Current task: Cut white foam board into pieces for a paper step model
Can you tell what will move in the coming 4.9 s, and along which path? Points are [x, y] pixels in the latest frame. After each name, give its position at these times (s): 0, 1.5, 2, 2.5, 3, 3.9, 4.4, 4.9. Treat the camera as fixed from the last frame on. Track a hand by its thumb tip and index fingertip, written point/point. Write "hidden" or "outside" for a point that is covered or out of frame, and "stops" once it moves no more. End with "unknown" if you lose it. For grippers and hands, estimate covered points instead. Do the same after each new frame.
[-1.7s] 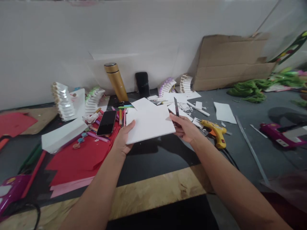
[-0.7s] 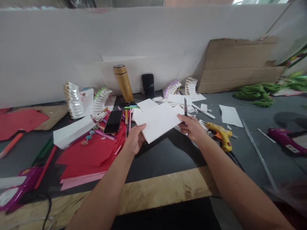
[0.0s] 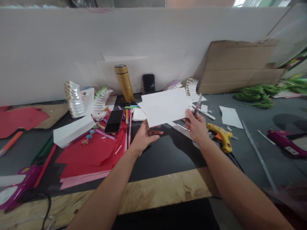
large white foam board: [166, 107] [167, 127] [163, 121] [159, 121] [159, 123] [163, 126] [163, 127] [165, 114]
pink craft knife: [197, 107] [190, 110] [194, 110] [181, 114] [182, 117] [193, 112] [187, 114] [177, 139]
left hand: [160, 136]/[154, 119] [153, 130]/[154, 122] [149, 122]/[146, 120] [149, 122]/[145, 119] [152, 124]/[148, 120] [154, 125]/[150, 122] [155, 126]/[150, 123] [151, 124]/[146, 122]
right hand: [185, 110]/[189, 117] [180, 119]/[186, 121] [181, 115]/[181, 118] [170, 122]/[176, 114] [171, 120]/[180, 113] [183, 111]/[186, 121] [184, 114]/[183, 121] [153, 138]/[144, 124]

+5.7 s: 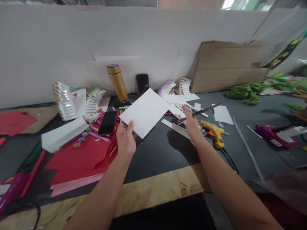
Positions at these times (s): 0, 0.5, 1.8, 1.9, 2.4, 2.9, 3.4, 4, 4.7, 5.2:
large white foam board: [144, 113] [131, 108] [126, 107] [125, 106] [123, 105] [124, 106] [145, 111] [154, 115] [148, 119] [156, 120]
pink craft knife: [202, 111] [189, 111] [178, 118] stops
left hand: [135, 119]/[131, 115] [124, 118]/[121, 120] [120, 117]/[116, 119] [118, 118]/[113, 120] [115, 117]/[111, 117] [117, 117]/[113, 118] [139, 121]/[133, 117] [145, 124]/[140, 117] [145, 124]/[162, 126] [140, 121]/[148, 121]
right hand: [186, 110]/[182, 105] [177, 114]/[171, 118] [176, 120]/[179, 118] [162, 128]/[161, 121] [141, 140]/[145, 126] [141, 138]/[142, 125] [158, 113]/[154, 113] [165, 115]/[165, 117] [162, 116]/[161, 115] [166, 114]/[163, 112]

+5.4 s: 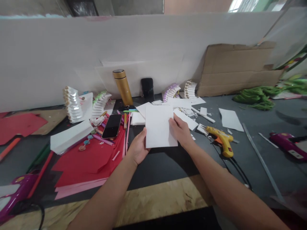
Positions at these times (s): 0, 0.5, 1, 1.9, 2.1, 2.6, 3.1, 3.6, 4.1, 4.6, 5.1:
large white foam board: [160, 126] [155, 124] [156, 122] [196, 99] [202, 94] [120, 119] [101, 150] stops
large white foam board: hidden hidden hidden [146, 120] [149, 123] [164, 129] [159, 127] [159, 129] [161, 134] [165, 152] [164, 150]
left hand: [147, 127]/[154, 127] [146, 127]/[146, 126] [143, 126]/[144, 124] [139, 125]/[138, 124] [143, 127]/[141, 124] [152, 134]/[151, 129] [151, 129]/[149, 127] [149, 135]/[154, 129] [159, 142]/[158, 137] [129, 150]/[133, 145] [163, 150]/[160, 133]
right hand: [170, 119]/[167, 115] [158, 131]/[161, 117] [180, 113]/[179, 112] [203, 107]/[207, 108] [201, 108]/[210, 103] [146, 144]/[133, 129] [181, 113]/[183, 105] [137, 170]/[125, 150] [173, 116]/[170, 114] [166, 133]/[164, 126] [175, 128]/[169, 124]

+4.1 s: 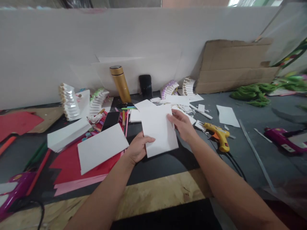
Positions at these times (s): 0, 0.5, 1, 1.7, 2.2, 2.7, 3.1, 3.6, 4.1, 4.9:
large white foam board: [159, 130] [163, 148] [162, 147] [163, 147] [164, 153] [157, 142] [120, 132] stops
pink craft knife: [181, 122] [181, 122] [181, 122] [181, 122] [181, 122] [181, 122] [182, 122] [183, 123] [174, 133] [174, 133]
left hand: [157, 138]/[156, 133] [127, 147]/[131, 142] [161, 146]/[158, 129] [166, 149]/[162, 134] [161, 147]/[160, 134] [149, 132]/[147, 123] [116, 124]/[113, 114] [153, 133]/[155, 124] [157, 137]/[160, 127] [155, 136]/[156, 128]
right hand: [171, 113]/[168, 110] [164, 130]/[162, 123] [172, 125]/[167, 121] [163, 121]/[162, 112] [158, 123]/[150, 112] [167, 136]/[166, 132] [185, 127]/[186, 123] [187, 128]/[187, 129] [169, 115]/[168, 116] [160, 95]/[161, 97]

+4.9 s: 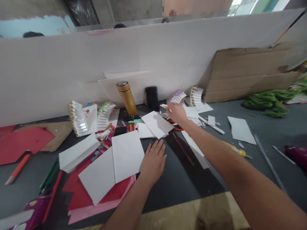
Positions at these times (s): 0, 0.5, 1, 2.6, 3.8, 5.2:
small white foam piece: hidden hidden [165, 152] [156, 145] [143, 144] [140, 141]
small white foam piece: hidden [177, 155] [179, 153] [190, 137] hidden [172, 149]
left hand: [165, 155]/[165, 146] [163, 150]/[162, 140] [168, 157]/[163, 140] [157, 147]/[154, 147] [149, 145]/[146, 149] [145, 143]/[141, 145]
right hand: [169, 109]/[169, 110] [175, 148]/[180, 150] [178, 142]/[177, 142] [190, 133]/[194, 132] [165, 142]/[162, 126] [154, 138]/[157, 128]

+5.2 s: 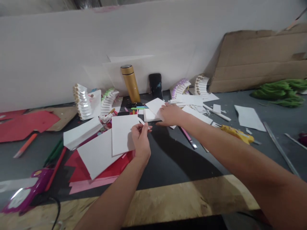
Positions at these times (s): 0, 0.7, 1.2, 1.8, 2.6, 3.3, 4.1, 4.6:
small white foam piece: [141, 121] [143, 120] [142, 121] [153, 124] [159, 127] [149, 119] stops
small white foam piece: hidden hidden [136, 102] [180, 118] [170, 131] [161, 129] stops
left hand: [146, 123]/[143, 126] [148, 123]/[143, 124] [147, 123]/[142, 123] [155, 124]/[154, 121] [164, 132]/[161, 121] [151, 125]/[145, 117] stops
right hand: [156, 122]/[160, 113] [140, 113]/[141, 109] [135, 100]/[136, 101] [184, 114]/[176, 112] [174, 131]/[170, 120] [194, 126]/[195, 124] [199, 120]/[200, 116] [199, 119]/[201, 110]

